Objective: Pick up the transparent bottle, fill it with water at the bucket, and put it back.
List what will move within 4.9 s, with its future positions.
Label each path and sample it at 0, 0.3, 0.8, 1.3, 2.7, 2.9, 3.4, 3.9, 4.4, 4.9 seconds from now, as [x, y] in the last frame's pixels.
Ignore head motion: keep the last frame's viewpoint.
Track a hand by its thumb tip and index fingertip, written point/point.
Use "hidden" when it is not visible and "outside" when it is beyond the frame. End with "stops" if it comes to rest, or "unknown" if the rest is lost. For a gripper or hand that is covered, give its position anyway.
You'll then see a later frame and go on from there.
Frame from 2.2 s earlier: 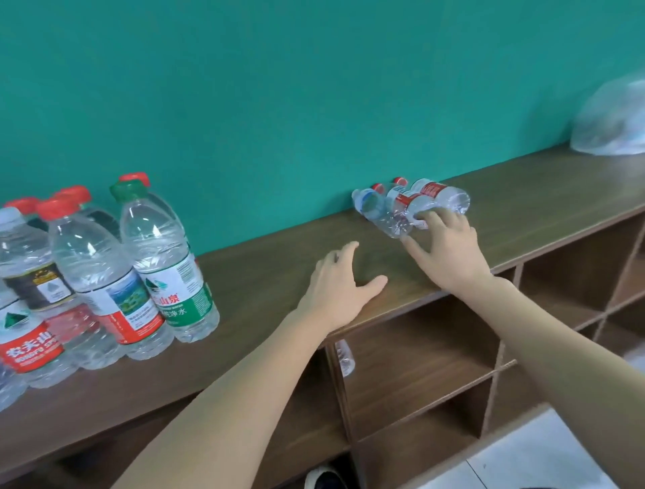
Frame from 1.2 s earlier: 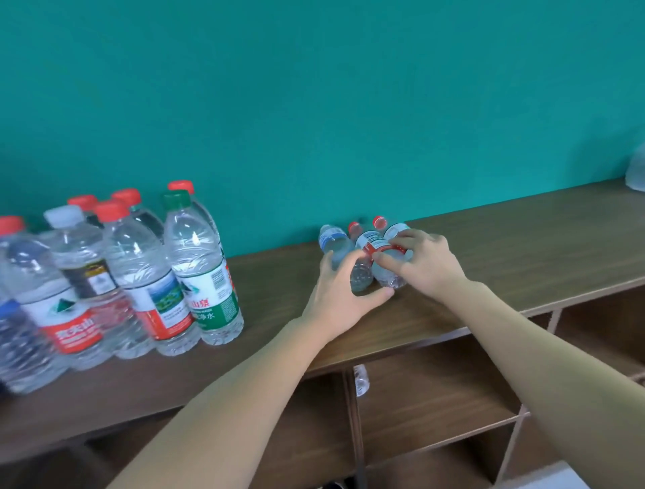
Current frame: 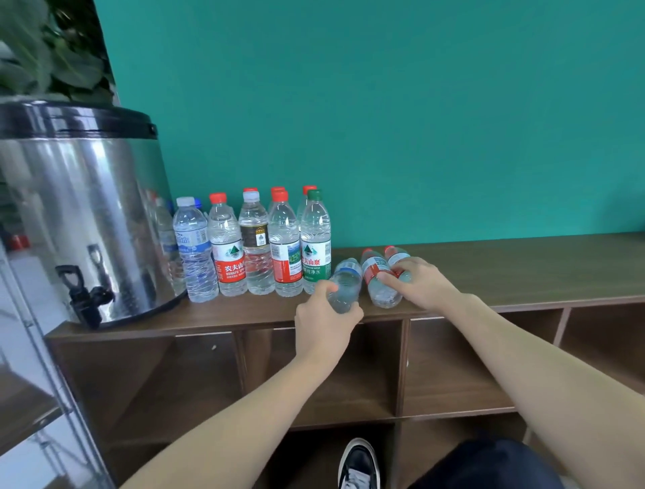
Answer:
clear bottle with blue and white label: [345, 284] [307, 289] [186, 330] [109, 362] [98, 377] [96, 377] [94, 374] [98, 371] stops
empty bottle with red label and cap: [400, 263] [387, 267] [361, 274] hidden hidden hidden hidden hidden hidden hidden
translucent white bottle cap: [355, 240] [339, 243] hidden hidden [164, 315] stops
black tap lever: [70, 277] [70, 277] [70, 277] [70, 277] [70, 277] [70, 275] [64, 284] [60, 308] stops
left hand: [357, 301]/[337, 285] [302, 327]/[285, 302] [194, 360]/[179, 324] [143, 374]/[122, 347] [131, 359]/[108, 353] [129, 359]/[104, 351] [129, 355]/[103, 344] [130, 352]/[105, 344] stops
right hand: [379, 274]/[391, 272] [347, 251]/[357, 244] [220, 280]/[228, 283] [123, 322]/[148, 332] [105, 290]/[112, 278] [61, 274]/[66, 267] [52, 278]/[64, 276] [128, 299]/[130, 292] [167, 304]/[185, 303] [162, 316]/[181, 313]

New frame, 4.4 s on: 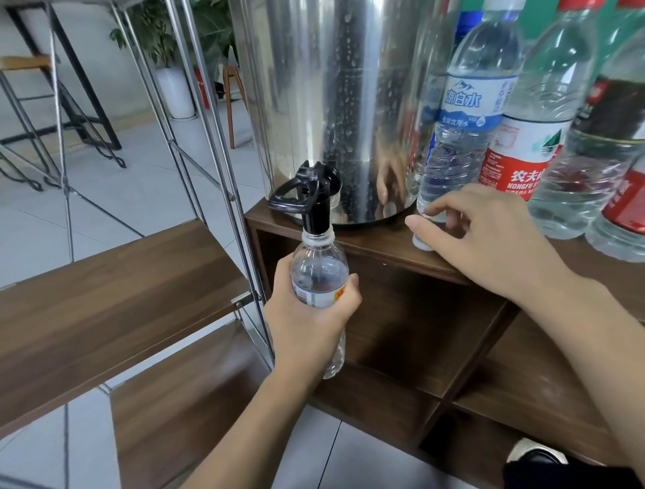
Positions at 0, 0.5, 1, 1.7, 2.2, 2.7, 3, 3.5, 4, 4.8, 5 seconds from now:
translucent white bottle cap: [421, 242] [423, 237] [424, 238] [424, 237] [425, 238] [425, 238] [420, 238] [413, 238] stops
right hand: [413, 218]/[426, 220] [403, 236]/[415, 233] [401, 235]/[412, 228] [403, 234]/[412, 226] [402, 235]/[411, 227] [408, 238]/[415, 235] [411, 243]/[415, 241] [407, 240]/[410, 238] stops

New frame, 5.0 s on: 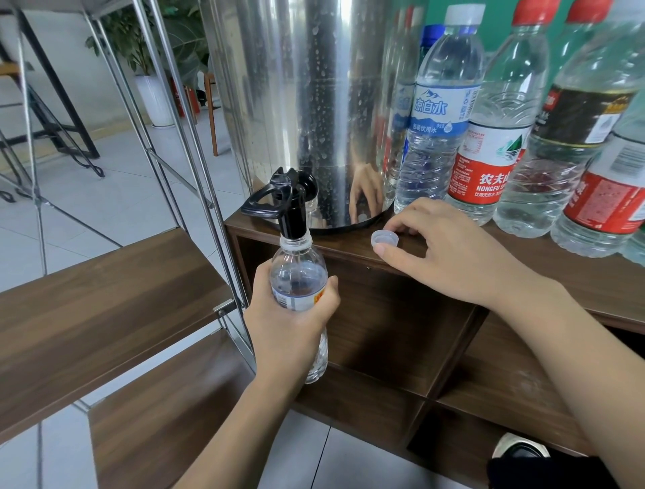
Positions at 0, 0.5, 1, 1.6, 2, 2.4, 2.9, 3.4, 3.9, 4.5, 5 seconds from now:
right hand: [380, 242]/[385, 237] [380, 242]/[385, 237] [380, 245]/[386, 238] [377, 246]/[383, 239] [377, 248]/[380, 240] [376, 250]/[380, 243] [374, 259]/[379, 244] stops

